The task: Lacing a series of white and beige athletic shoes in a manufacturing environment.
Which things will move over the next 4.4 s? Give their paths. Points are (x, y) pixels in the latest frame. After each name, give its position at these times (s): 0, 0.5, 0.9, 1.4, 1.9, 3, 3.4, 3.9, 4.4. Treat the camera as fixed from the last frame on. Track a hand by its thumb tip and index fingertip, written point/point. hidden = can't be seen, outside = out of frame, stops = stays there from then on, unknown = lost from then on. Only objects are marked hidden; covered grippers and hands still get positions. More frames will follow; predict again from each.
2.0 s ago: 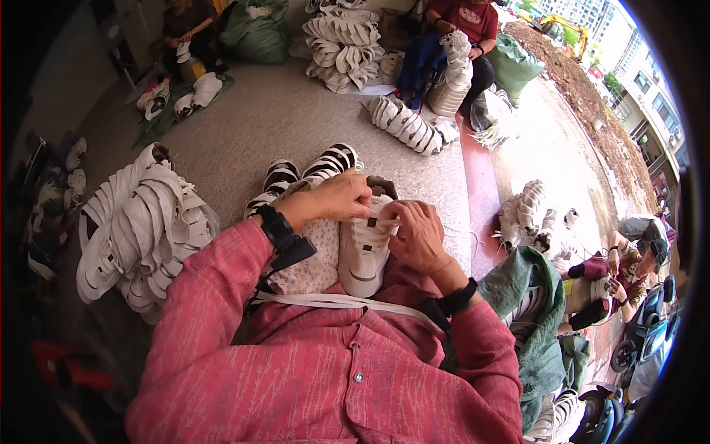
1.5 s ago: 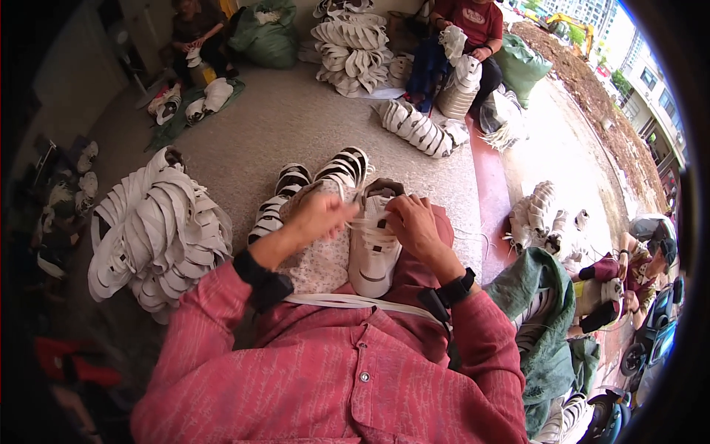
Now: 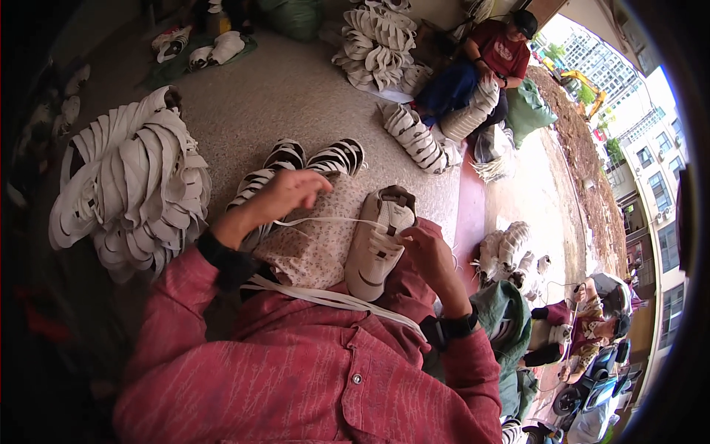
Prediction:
white shoelace: (372, 226) (382, 237) (385, 242) (383, 238) (381, 243) (392, 238) (387, 236) (393, 234) (388, 230)
left hand: (320, 182)/(326, 190) (367, 223)/(361, 224) (373, 225)/(364, 223) (371, 227)/(365, 227) (367, 224)/(360, 224) (370, 238)/(362, 226) (358, 246)/(353, 235) (354, 240)/(351, 233) (355, 236)/(355, 233)
right hand: (407, 241)/(406, 239) (403, 246)/(407, 244) (397, 259)/(407, 251) (389, 224)/(388, 221) (385, 229)/(384, 221) (452, 208)/(453, 210) (451, 221)/(451, 225) (416, 272)/(419, 262) (466, 203)/(472, 195)

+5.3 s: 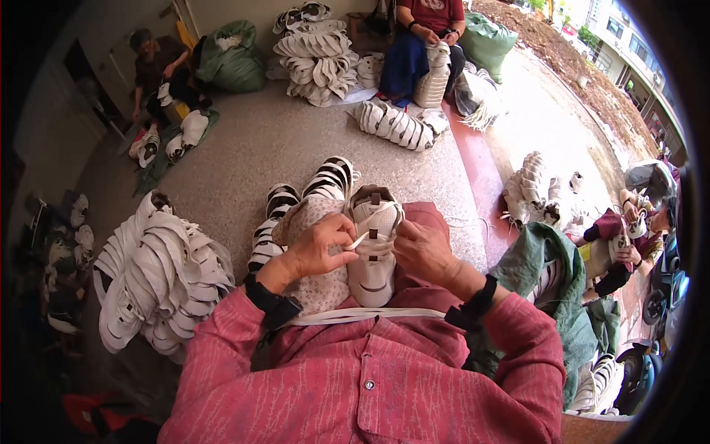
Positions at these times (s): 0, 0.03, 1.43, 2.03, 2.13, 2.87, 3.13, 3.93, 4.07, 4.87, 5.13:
left hand: (354, 256)/(347, 250) (353, 257)/(347, 251) (375, 214)/(378, 212) (378, 219)/(382, 219) (377, 220)/(382, 221) (386, 230)/(385, 233) (372, 200)/(380, 213) (300, 219)/(307, 216) (296, 229)/(302, 230) (369, 219)/(368, 221) (380, 214)/(380, 211)
right hand: (398, 251)/(403, 247) (398, 253)/(403, 248) (372, 197)/(369, 203) (417, 203)/(409, 205) (414, 207)/(406, 213) (386, 181)/(373, 190) (374, 196)/(364, 203) (440, 197)/(426, 197) (441, 199)/(428, 198) (444, 195)/(433, 184) (451, 200)/(441, 195)

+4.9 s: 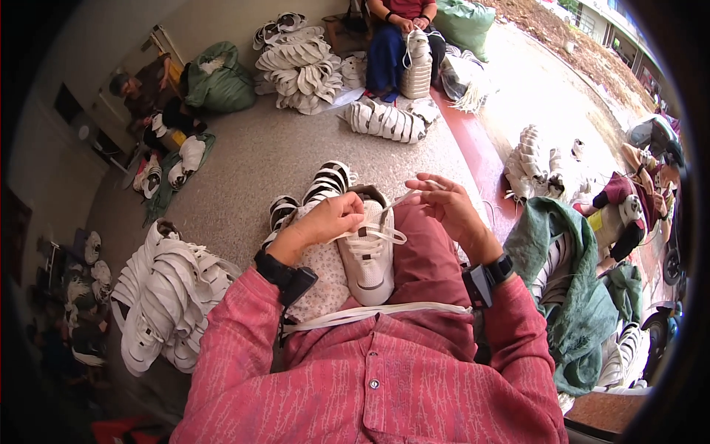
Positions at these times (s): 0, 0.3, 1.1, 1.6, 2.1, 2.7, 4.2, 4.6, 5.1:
white shoelace: (374, 231) (378, 232) (386, 234) (387, 236) (391, 232) (364, 228) (361, 229) (355, 230) (352, 234)
left hand: (361, 219)/(361, 221) (371, 212)/(372, 210) (380, 225)/(381, 219) (381, 224)/(383, 219) (384, 218)/(383, 214) (328, 209)/(326, 208) (282, 205)/(285, 198) (289, 196)/(290, 185) (282, 192)/(293, 186)
right hand: (432, 184)/(420, 175) (442, 188)/(432, 184) (402, 221)/(404, 226) (398, 223)/(397, 231) (398, 211)/(397, 226) (409, 217)/(402, 209) (429, 176)/(428, 169) (366, 220)/(363, 215) (358, 226)/(358, 220)

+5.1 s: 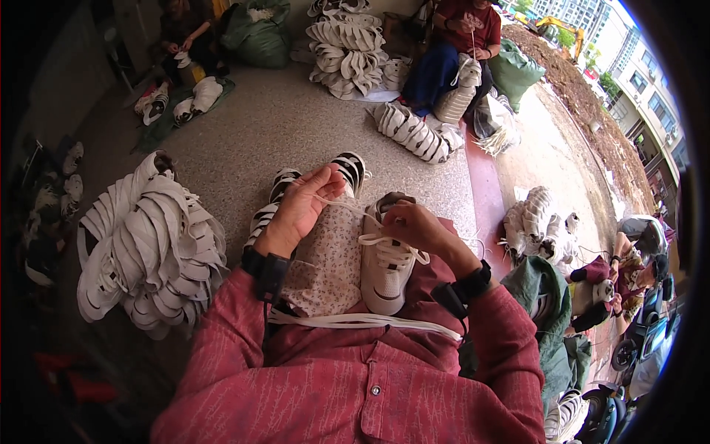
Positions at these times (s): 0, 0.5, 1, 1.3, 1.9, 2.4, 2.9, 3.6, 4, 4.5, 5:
left hand: (325, 172)/(336, 169) (367, 226)/(369, 223) (371, 208)/(379, 203) (354, 192)/(361, 190) (357, 196)/(359, 204) (366, 229)/(362, 226) (372, 225)/(367, 225) (362, 240)/(356, 234) (375, 236)/(369, 230) (363, 254)/(366, 236) (367, 257)/(363, 244)
right hand: (386, 231)/(387, 226) (385, 223)/(386, 219) (381, 216)/(380, 216) (379, 214)/(377, 214) (394, 221)/(391, 218) (387, 229)/(385, 223) (386, 228)/(383, 223) (386, 225)/(386, 222) (452, 219)/(451, 219) (427, 250)/(420, 239) (418, 262)/(416, 251)

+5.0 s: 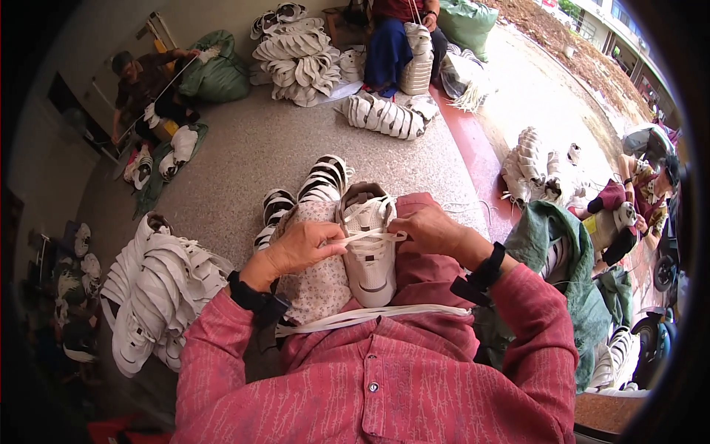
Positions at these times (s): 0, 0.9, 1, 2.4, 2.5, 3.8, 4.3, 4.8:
white and beige shoe upper: (369, 246) (372, 244) (371, 246) (438, 233) (443, 226) (479, 209) (429, 200) (506, 242)
white shoelace: (369, 233) (367, 230) (367, 232) hidden hidden (511, 215) (474, 204) (570, 220)
white and beige shoe upper: hidden hidden hidden (378, 261) (376, 262) (324, 283) (206, 266) (361, 259)
left hand: (343, 255)/(337, 243) (342, 202)/(346, 191) (346, 194)/(349, 186) (388, 210)/(377, 189) (390, 211)/(377, 190) (302, 304)/(304, 249) (171, 214)/(182, 126) (350, 184)/(357, 165)
right hand: (403, 245)/(397, 234) (379, 189)/(386, 190) (373, 194)/(381, 198) (480, 228)/(487, 184) (486, 222)/(488, 184) (473, 170)/(456, 164) (472, 169)/(451, 162) (491, 156)/(473, 142)

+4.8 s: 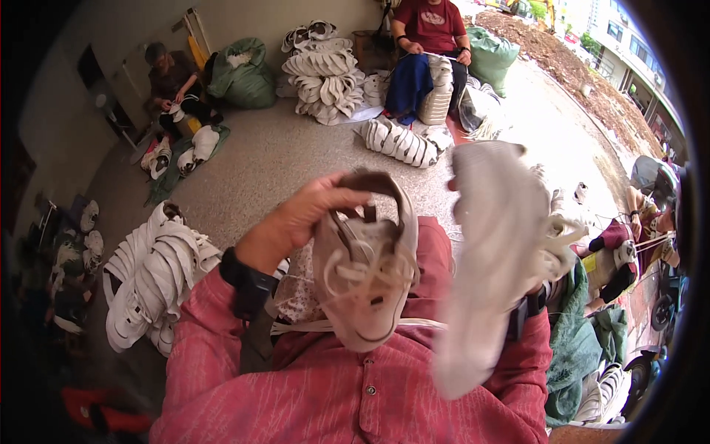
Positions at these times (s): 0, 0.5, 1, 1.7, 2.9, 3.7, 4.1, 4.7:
white and beige shoe upper: (497, 261) (390, 276) (486, 314) (502, 317) (386, 267) hidden hidden hidden
white shoelace: (558, 244) (425, 285) (515, 366) (528, 364) (383, 267) hidden hidden hidden
white and beige shoe upper: (366, 264) (356, 296) (470, 356) (475, 354) hidden hidden hidden hidden
white and beige shoe upper: (369, 268) (365, 276) (360, 283) (378, 271) (304, 229) (370, 259) stops
left hand: (365, 196)/(372, 181) (357, 218)/(383, 214) (372, 260)/(395, 221) (375, 247)/(378, 225) (284, 192)/(307, 170) (379, 206)/(382, 201) (355, 212)/(356, 205) (378, 237)/(368, 218)
right hand: (489, 183)/(476, 171) (419, 213)/(401, 201) (490, 297)/(476, 258) (513, 324)/(525, 286) (376, 230)/(373, 218) (392, 200)/(393, 191) (382, 208)/(384, 198) (394, 206)/(391, 214)

